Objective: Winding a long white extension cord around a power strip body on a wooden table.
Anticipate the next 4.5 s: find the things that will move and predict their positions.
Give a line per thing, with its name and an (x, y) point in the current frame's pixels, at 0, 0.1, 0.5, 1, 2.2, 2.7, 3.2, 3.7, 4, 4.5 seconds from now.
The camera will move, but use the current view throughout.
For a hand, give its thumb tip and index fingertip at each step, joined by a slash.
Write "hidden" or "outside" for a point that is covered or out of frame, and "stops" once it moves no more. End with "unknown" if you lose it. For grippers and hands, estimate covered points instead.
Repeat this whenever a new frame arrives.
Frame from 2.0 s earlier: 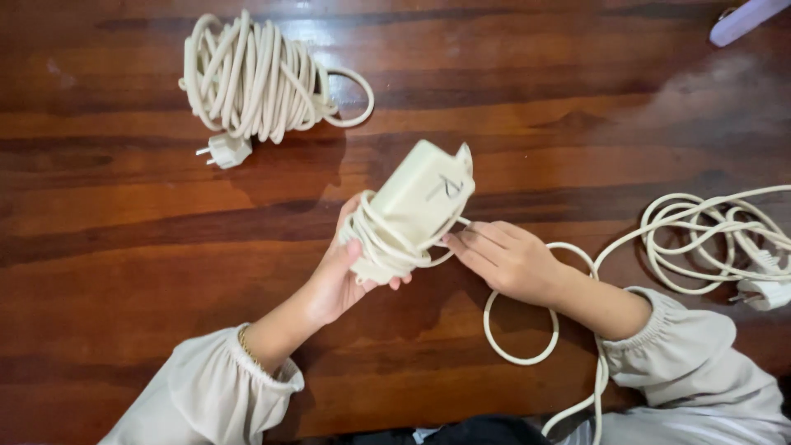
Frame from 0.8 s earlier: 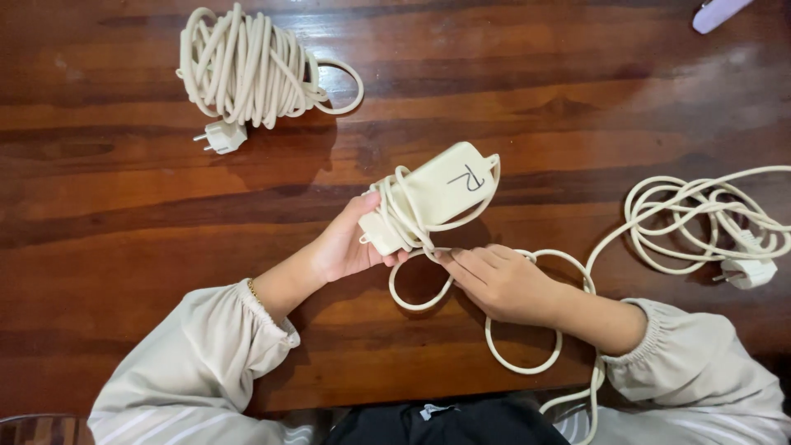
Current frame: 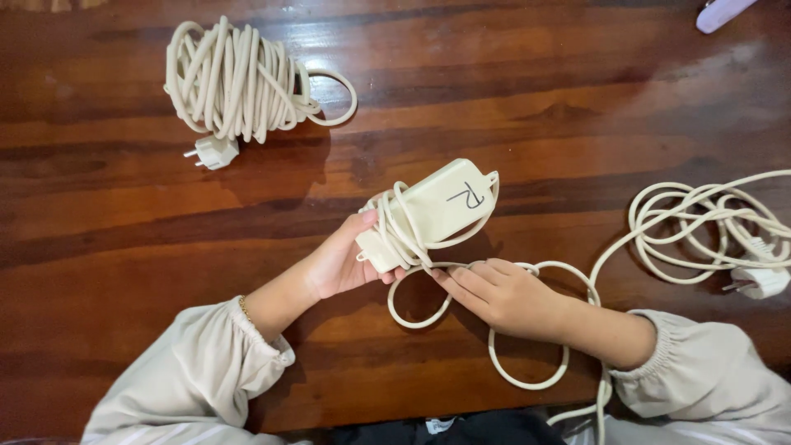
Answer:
left hand: (369, 208)/(409, 229) (368, 208)/(408, 218) (371, 211)/(408, 213) (372, 212)/(411, 217) (374, 210)/(415, 222) stops

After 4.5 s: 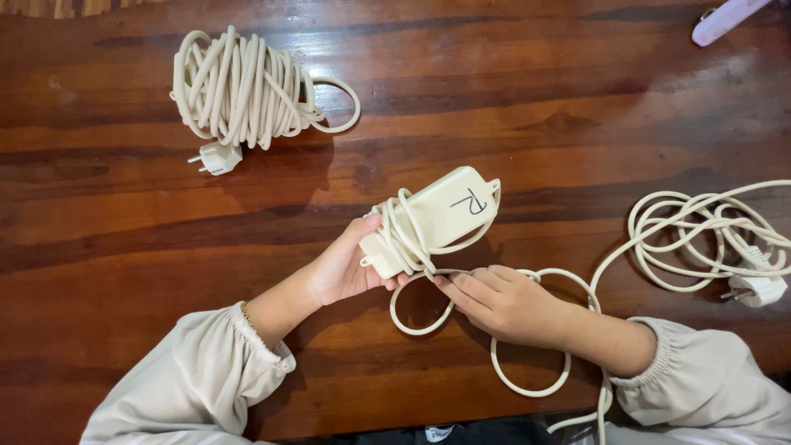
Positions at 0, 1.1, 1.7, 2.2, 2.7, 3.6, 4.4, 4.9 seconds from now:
white power strip with long cord, marked R: (429, 222) (429, 221) (429, 221) (430, 222) (458, 269) (430, 215) (436, 218) (423, 209)
left hand: (372, 209)/(417, 227) (372, 208)/(417, 230) (373, 209)/(417, 230) (376, 212)/(413, 209) (433, 331)/(434, 268) (424, 286)/(385, 235) (429, 285)/(399, 227) (423, 270)/(392, 209)
right hand: (467, 299)/(441, 280) (467, 300)/(442, 281) (467, 299)/(441, 280) (470, 302)/(443, 281) (486, 287)/(477, 277) (501, 279)/(496, 268) (511, 267)/(496, 260) (505, 264)/(497, 247)

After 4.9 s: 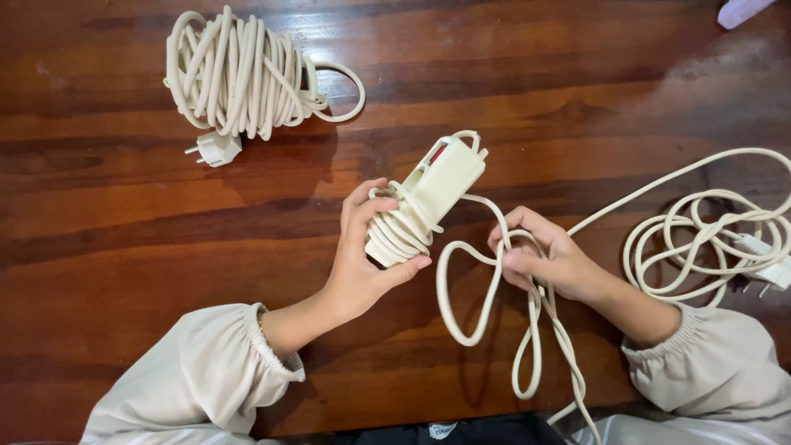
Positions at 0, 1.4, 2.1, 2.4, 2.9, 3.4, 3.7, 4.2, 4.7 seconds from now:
white power strip with long cord, marked R: (425, 201) (424, 203) (427, 213) (421, 207) (420, 204) (422, 206) (419, 203) (410, 191) (417, 205)
left hand: (425, 264)/(394, 202) (414, 265)/(386, 199) (413, 278)/(384, 208) (410, 268)/(382, 204) (411, 263)/(382, 201) (410, 266)/(383, 203) (407, 263)/(380, 200) (402, 249)/(371, 191) (410, 264)/(379, 202)
right hand: (508, 258)/(500, 240) (547, 326)/(560, 307) (548, 335)/(559, 350) (563, 319)/(511, 350) (538, 337)/(521, 344) (560, 350)/(536, 344) (569, 335)/(563, 333) (541, 321)/(546, 323) (587, 194)/(614, 193)

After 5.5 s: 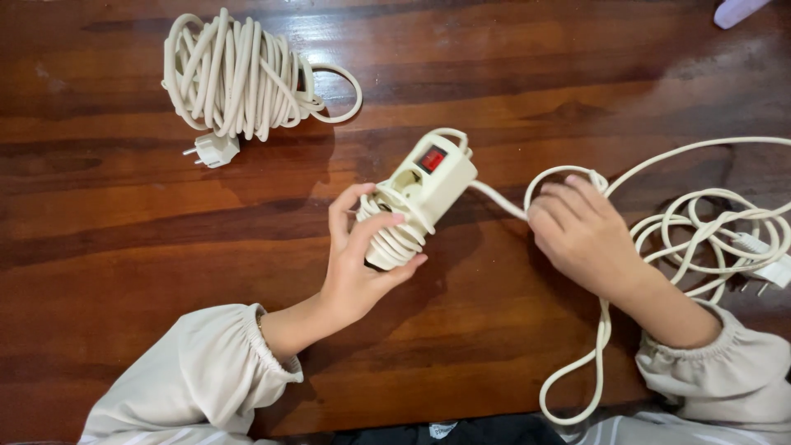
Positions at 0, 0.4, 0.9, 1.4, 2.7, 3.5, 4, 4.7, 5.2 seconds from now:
white power strip with long cord, marked R: (415, 201) (440, 220) (458, 249) (483, 305) (474, 290) (465, 233) (467, 228) (431, 179) (425, 175)
left hand: (420, 261)/(400, 219) (425, 283)/(432, 250) (425, 289)/(449, 268) (445, 317)/(476, 341) (422, 325)/(452, 279) (414, 277)/(435, 207) (416, 271)/(434, 206) (387, 215)/(398, 170) (385, 206)/(394, 166)
right hand: (534, 225)/(536, 212) (524, 301)/(513, 306) (524, 332)/(520, 318) (510, 287)/(484, 281) (544, 256)/(501, 233) (490, 264)/(485, 246) (507, 243)/(506, 232) (520, 295)/(491, 233) (524, 280)/(525, 247)

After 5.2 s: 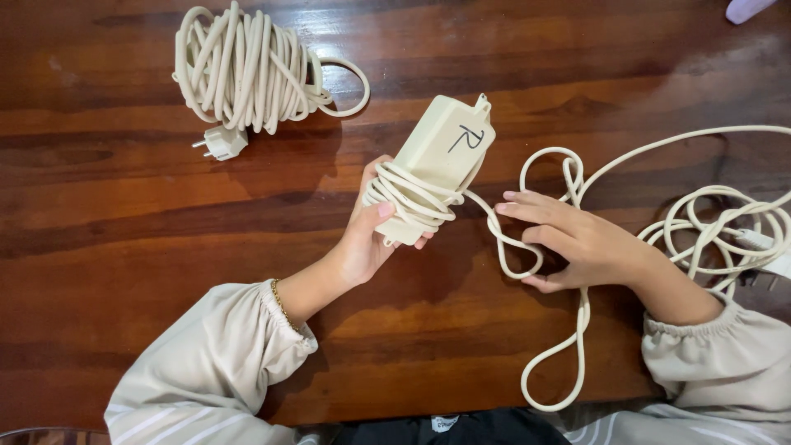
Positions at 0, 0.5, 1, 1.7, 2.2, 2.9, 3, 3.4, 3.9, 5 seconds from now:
white power strip with long cord, marked R: (429, 171) (427, 170) (428, 171) (457, 203) (476, 243) (483, 244) (482, 242) (493, 247) (487, 249) (484, 279)
left hand: (389, 200)/(399, 162) (393, 202)/(395, 160) (399, 203)/(398, 161) (447, 266)/(429, 194) (459, 301)/(452, 238) (457, 298)/(464, 256) (455, 299)/(467, 258) (462, 284)/(493, 270) (468, 298)/(493, 296) (456, 325)/(451, 314)
right hand: (527, 276)/(528, 243) (554, 244)/(560, 225) (592, 203)/(615, 189) (536, 288)/(552, 292) (495, 341)/(509, 341) (543, 310)/(571, 296) (538, 302)/(572, 291) (494, 319)/(486, 326) (502, 321)/(501, 317) (584, 325)/(584, 310)

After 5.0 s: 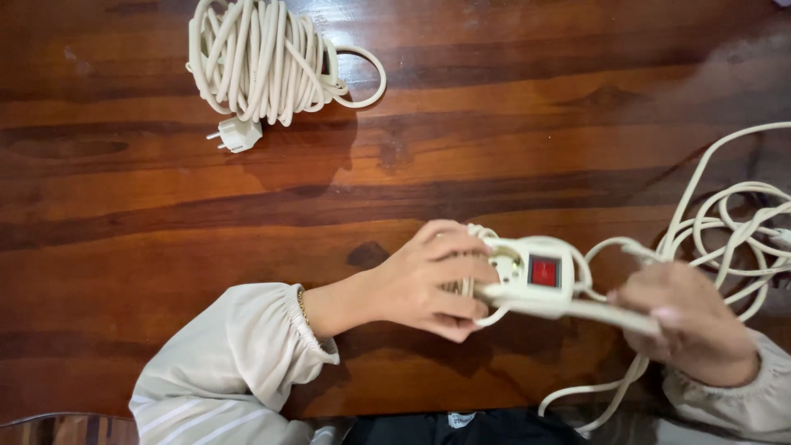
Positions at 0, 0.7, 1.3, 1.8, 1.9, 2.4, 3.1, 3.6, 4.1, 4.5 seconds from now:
white power strip with long cord, marked R: (509, 274) (504, 266) (507, 262) (458, 179) (446, 163) (457, 183) (495, 239) (492, 233) (477, 203) (480, 200)
left hand: (480, 321)/(476, 310) (474, 312)/(498, 275) (481, 308)/(497, 270) (456, 228)/(427, 174) (449, 216)/(416, 160) (456, 236)/(424, 177) (474, 275)/(502, 243) (476, 273)/(492, 233) (464, 245)/(472, 195) (467, 248)/(486, 196)
right hand: (614, 323)/(617, 309) (544, 238)/(526, 189) (538, 249)/(507, 206) (599, 209)/(593, 182) (608, 210)/(612, 193) (520, 289)/(498, 274) (521, 319)/(498, 303) (510, 312)/(491, 299) (561, 263)/(543, 255) (537, 281)/(529, 262)

